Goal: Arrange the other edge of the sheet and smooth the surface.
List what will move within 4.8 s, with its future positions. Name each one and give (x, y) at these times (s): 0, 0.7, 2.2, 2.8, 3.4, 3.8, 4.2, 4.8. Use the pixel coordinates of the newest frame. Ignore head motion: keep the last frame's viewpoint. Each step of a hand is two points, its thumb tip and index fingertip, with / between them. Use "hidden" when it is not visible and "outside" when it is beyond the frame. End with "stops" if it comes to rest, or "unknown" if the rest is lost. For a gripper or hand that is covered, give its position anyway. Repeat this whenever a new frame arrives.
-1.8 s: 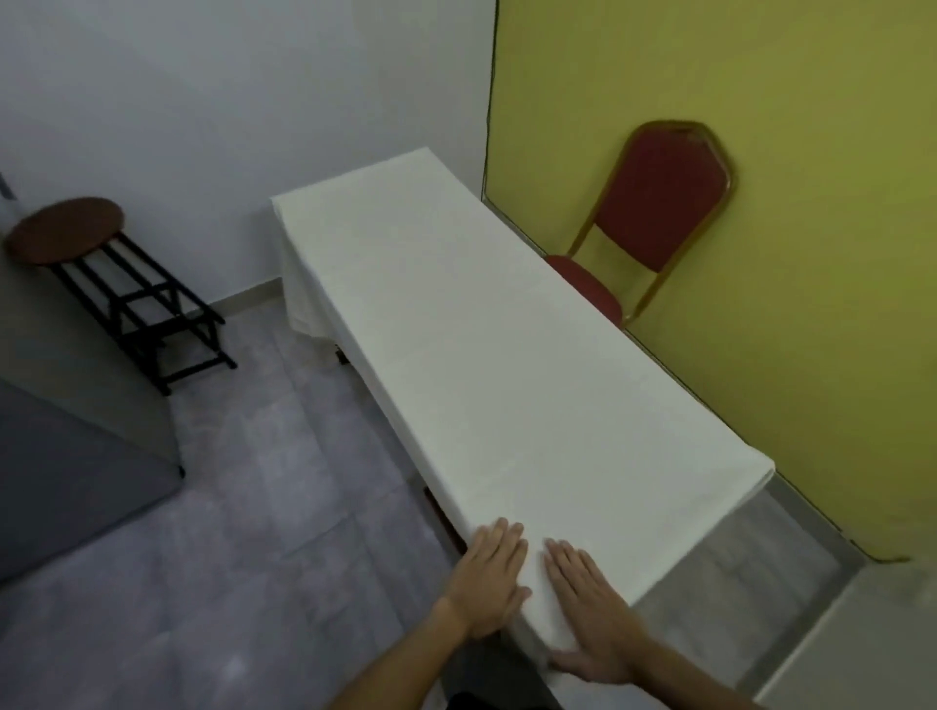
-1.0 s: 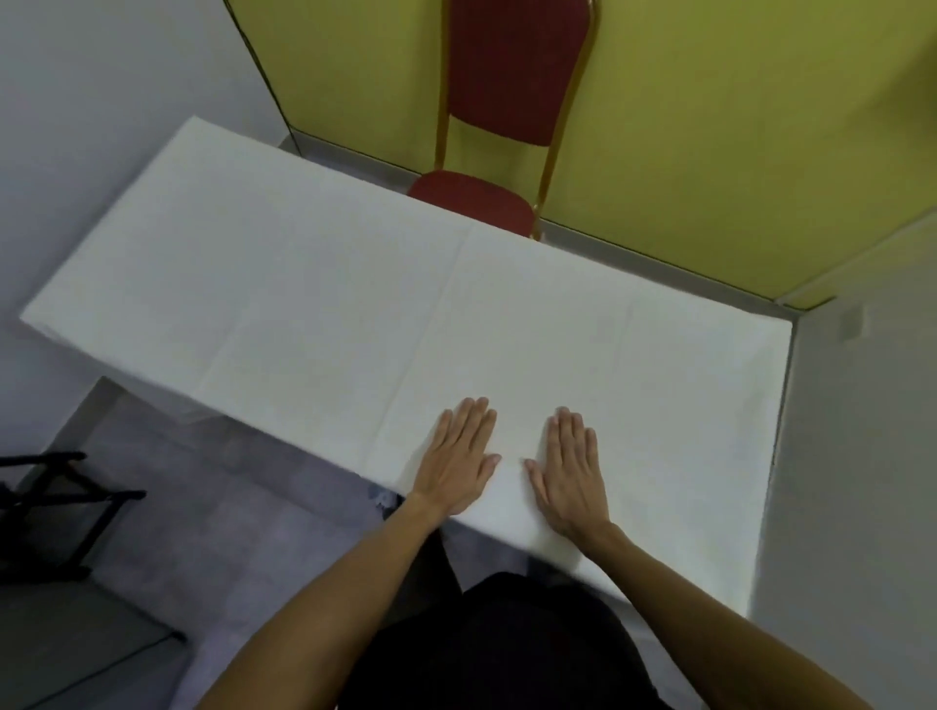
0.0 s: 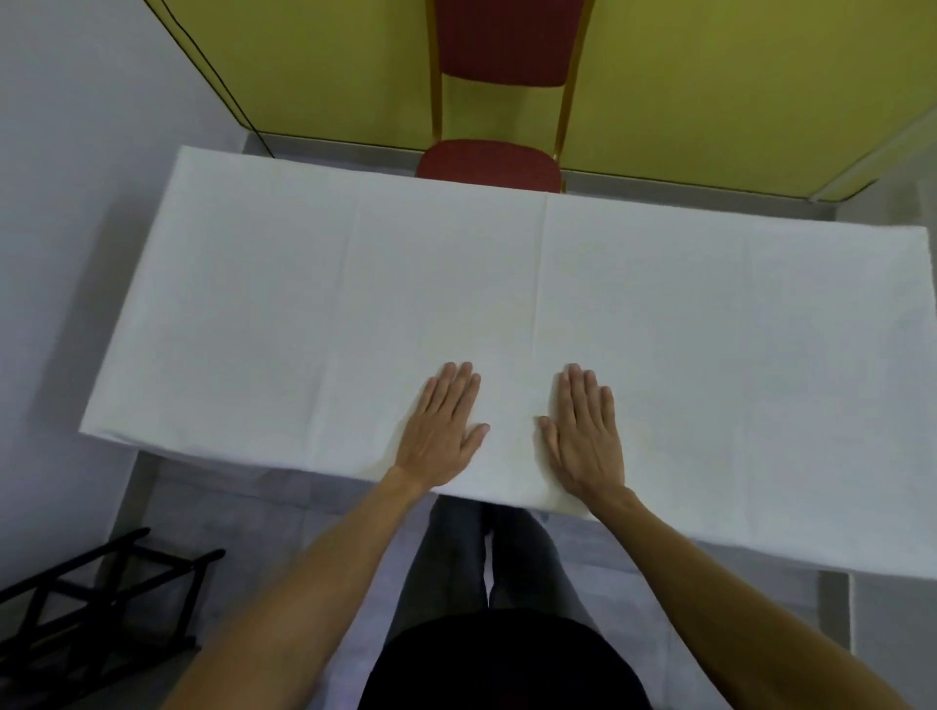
white table sheet: (530, 340) (530, 340) (530, 340) (530, 340) (530, 340) (530, 340) (530, 340) (437, 288)
left hand: (482, 424)/(470, 378) (257, 397)/(242, 353) (360, 279)/(364, 245) (231, 236)/(213, 201) (246, 184)/(234, 155) (183, 235)/(161, 198) (134, 347)/(113, 324) (118, 443)/(88, 411)
right hand: (549, 419)/(571, 378) (522, 403)/(568, 379) (384, 290)/(412, 260) (383, 289)/(411, 258) (353, 209)/(383, 180) (318, 232)/(350, 200) (227, 316)/(253, 274) (111, 427)/(112, 377)

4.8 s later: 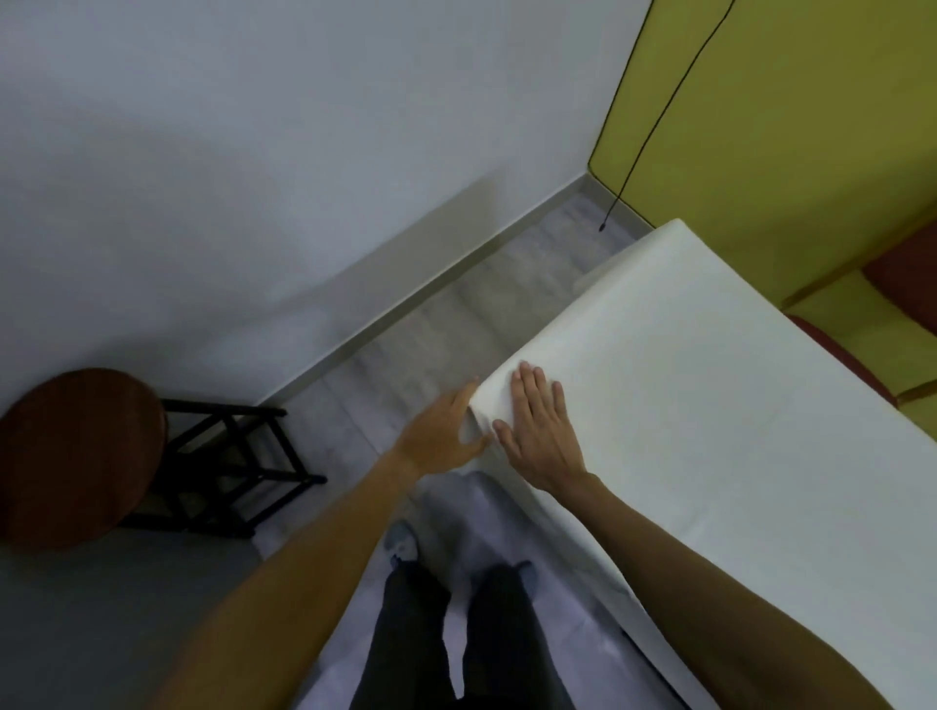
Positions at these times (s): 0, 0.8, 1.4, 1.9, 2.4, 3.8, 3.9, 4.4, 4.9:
white table sheet: (747, 461) (690, 472) (676, 471) (679, 470) (669, 470) (682, 468) (686, 472) (670, 468) (672, 466)
left hand: (490, 435)/(476, 384) (462, 401)/(469, 391) (444, 386)/(443, 390) (455, 399)/(451, 394) (442, 386)/(445, 390) (438, 393)/(436, 393) (435, 396)/(434, 395) (407, 406)/(419, 391) (413, 409)/(412, 407)
right hand: (497, 419)/(519, 375) (469, 412)/(483, 372) stops

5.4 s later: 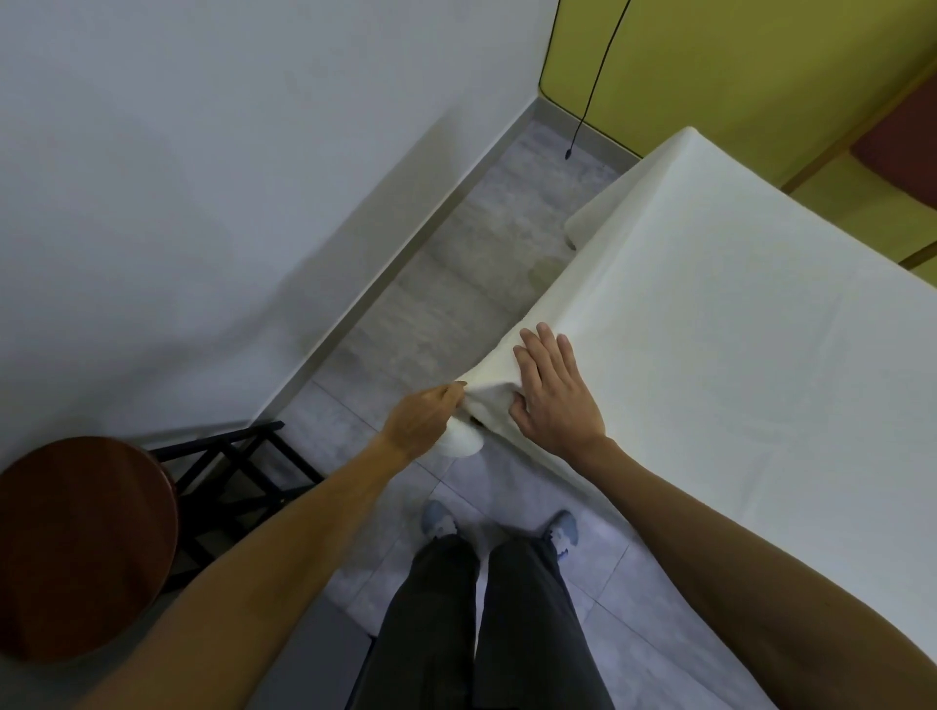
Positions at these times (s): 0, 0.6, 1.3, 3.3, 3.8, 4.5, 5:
white table sheet: (761, 403) (756, 399) (767, 392) hidden (862, 415) (888, 398) (851, 314)
left hand: (456, 412)/(457, 396) (436, 395)/(433, 399) (481, 341)/(490, 343) unknown

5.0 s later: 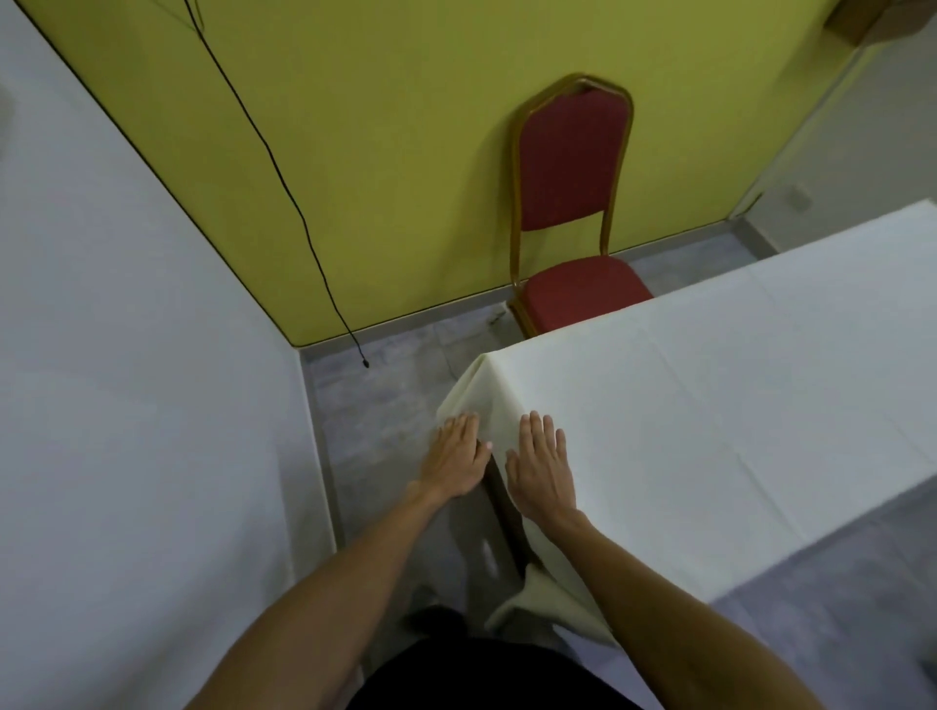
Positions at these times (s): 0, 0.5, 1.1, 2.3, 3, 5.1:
white table sheet: (725, 417) (696, 421) (676, 411) (680, 417) (678, 411) hidden
left hand: (488, 440)/(471, 412) (473, 396)/(465, 378) (483, 371)/(479, 361) (462, 379)/(462, 374) (464, 383)/(463, 376) unknown
right hand: (510, 446)/(525, 418) (487, 406)/(501, 372) (488, 371)/(496, 357) (487, 370)/(499, 354) (485, 366)/(496, 355) (478, 357)/(484, 360)

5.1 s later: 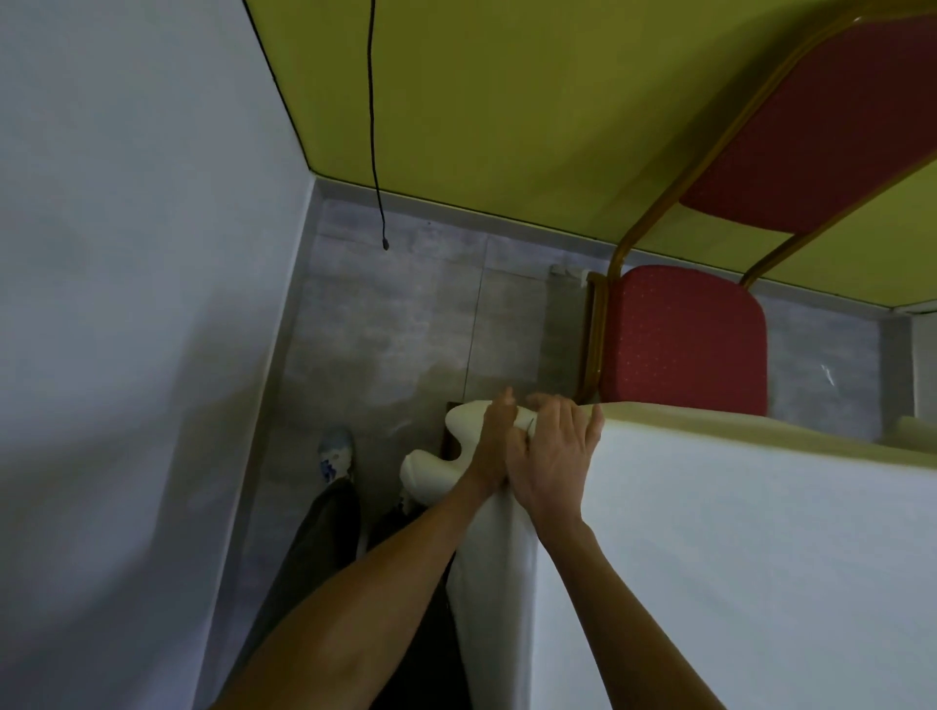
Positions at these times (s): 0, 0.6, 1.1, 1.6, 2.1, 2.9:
white table sheet: hidden (723, 562) (748, 596) (783, 643) (906, 695) (906, 695)

